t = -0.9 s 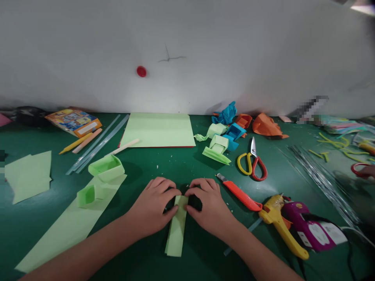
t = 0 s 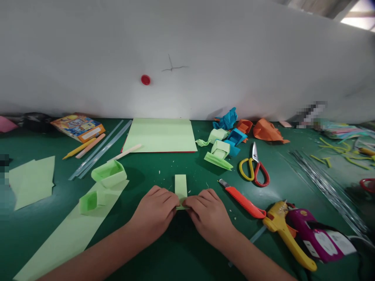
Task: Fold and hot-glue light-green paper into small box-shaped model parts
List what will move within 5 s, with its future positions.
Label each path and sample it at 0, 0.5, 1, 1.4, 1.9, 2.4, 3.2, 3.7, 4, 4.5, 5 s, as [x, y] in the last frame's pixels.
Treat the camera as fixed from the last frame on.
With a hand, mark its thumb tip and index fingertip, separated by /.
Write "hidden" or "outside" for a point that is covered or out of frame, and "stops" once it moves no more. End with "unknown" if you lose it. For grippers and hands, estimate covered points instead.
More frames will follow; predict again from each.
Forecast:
narrow folded light-green paper strip: [181, 192] [183, 189] [183, 190] [183, 190] [186, 218] [182, 218] [181, 217] [181, 218] [180, 216] [181, 215] [185, 205]
left hand: [173, 202]/[177, 209] [177, 203]/[181, 200] [180, 203]/[180, 193] [182, 200]/[182, 198] [185, 204]/[176, 218] [178, 204]/[179, 205] [176, 209]/[176, 210] [178, 209]/[179, 208] [177, 205]/[183, 200] [176, 208]/[182, 200] [178, 200]/[183, 201]
right hand: [190, 204]/[184, 206] [192, 201]/[186, 198] [189, 204]/[187, 197] [192, 199]/[187, 198] [193, 206]/[193, 208] [189, 207]/[187, 206] [189, 214]/[188, 214] [190, 213]/[188, 214] [189, 210]/[188, 212] [189, 211]/[185, 207] [193, 204]/[185, 196]

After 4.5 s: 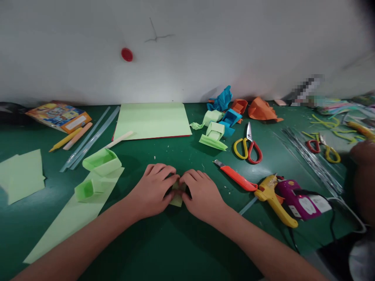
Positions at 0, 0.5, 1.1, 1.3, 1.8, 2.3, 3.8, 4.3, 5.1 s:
narrow folded light-green paper strip: [177, 195] [181, 185] [183, 177] [183, 178] [179, 178] [180, 177] [180, 178] [178, 190] [176, 187]
left hand: [172, 189]/[178, 182] [173, 182]/[178, 182] [177, 182]/[180, 184] [179, 182]/[181, 180] [175, 185]/[178, 182] [174, 179]/[177, 176] [177, 180]/[179, 178] [172, 182]/[171, 198] [167, 181]/[172, 192]
right hand: [185, 191]/[181, 187] [188, 184]/[180, 177] [190, 181]/[185, 187] [191, 180]/[186, 185] [188, 181]/[183, 187] [186, 179]/[182, 177] [192, 230]/[174, 224] unknown

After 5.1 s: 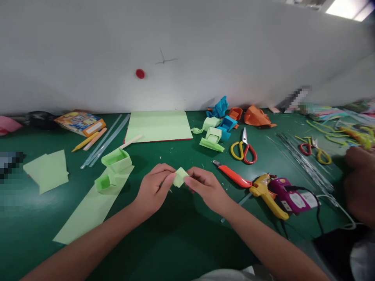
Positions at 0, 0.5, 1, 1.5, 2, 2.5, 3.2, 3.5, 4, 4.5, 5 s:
narrow folded light-green paper strip: [180, 177] [184, 184] [180, 179] [183, 181] [183, 184] [177, 181] [169, 176] [167, 184] [177, 183] [173, 180] [165, 187]
yellow hot glue gun: [267, 193] [267, 193] [267, 193] [265, 191] [264, 189] [268, 176] [215, 164] [212, 165] [218, 171] [217, 170] [215, 179]
left hand: [173, 172]/[176, 182] [186, 194]/[187, 175] [183, 187]/[184, 171] [183, 188]/[186, 174] [183, 190]/[186, 175] [176, 181]/[187, 177] [170, 170]/[177, 173] [170, 175]/[175, 177] [175, 183]/[181, 168] [176, 183]/[174, 177] [173, 184]/[176, 173]
right hand: [184, 176]/[187, 183] [184, 180]/[188, 185] [186, 175]/[187, 179] [262, 200]/[267, 187] [265, 198]/[268, 189] [266, 186]/[255, 178] [215, 174]/[204, 173] [213, 173]/[203, 175] [214, 182]/[206, 179] [215, 183]/[206, 181] [205, 188]/[198, 184]

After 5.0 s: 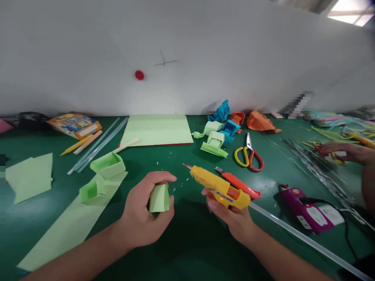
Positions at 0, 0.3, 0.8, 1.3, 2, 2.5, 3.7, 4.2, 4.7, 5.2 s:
narrow folded light-green paper strip: [159, 198] [158, 191] [161, 193] [162, 191] [170, 195] [166, 189] [166, 185] [167, 193] [176, 200] [175, 201]
yellow hot glue gun: [220, 189] [213, 195] [210, 198] [211, 197] [221, 188] [226, 182] [227, 181] [223, 189] [213, 208] [211, 210]
left hand: [170, 194]/[174, 180] [170, 179]/[180, 172] [175, 183]/[177, 179] [175, 183]/[178, 178] [173, 193]/[179, 193] [161, 190]/[173, 184] [164, 189]/[163, 166] [171, 180]/[176, 183] [179, 197]/[183, 197] [178, 196]/[178, 200]
right hand: [209, 200]/[200, 195] [201, 207]/[195, 200] [198, 210]/[193, 203] [198, 209]/[193, 203] [208, 199]/[202, 192] [213, 193]/[206, 187] [214, 193]/[208, 186] [211, 201]/[204, 193] [206, 217]/[208, 218] [204, 218]/[206, 220]

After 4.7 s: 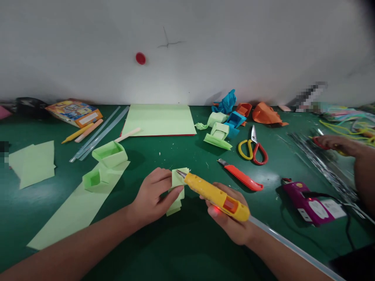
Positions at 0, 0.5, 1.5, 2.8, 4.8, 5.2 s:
left hand: [181, 186]/[185, 187] [180, 186]/[180, 190] [181, 185]/[179, 189] [181, 185]/[178, 189] [178, 185]/[185, 181] [177, 184]/[185, 179]

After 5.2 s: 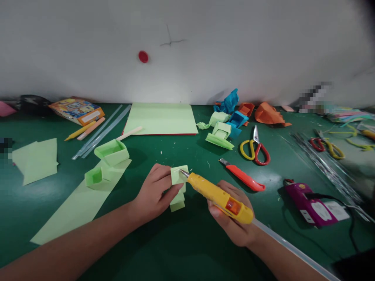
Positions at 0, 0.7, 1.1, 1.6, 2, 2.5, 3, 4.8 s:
left hand: [178, 183]/[187, 178] [179, 182]/[187, 177] [179, 181]/[186, 176] [178, 180]/[187, 174] [177, 180]/[188, 173] [176, 177]/[185, 172] [175, 176]/[183, 170] [180, 181]/[183, 182]
right hand: [211, 205]/[213, 210] [213, 204]/[216, 211] [213, 204]/[217, 211] [214, 203]/[217, 209] [215, 202]/[219, 209] [215, 202]/[220, 210] [213, 201]/[220, 210] [213, 210]/[213, 211]

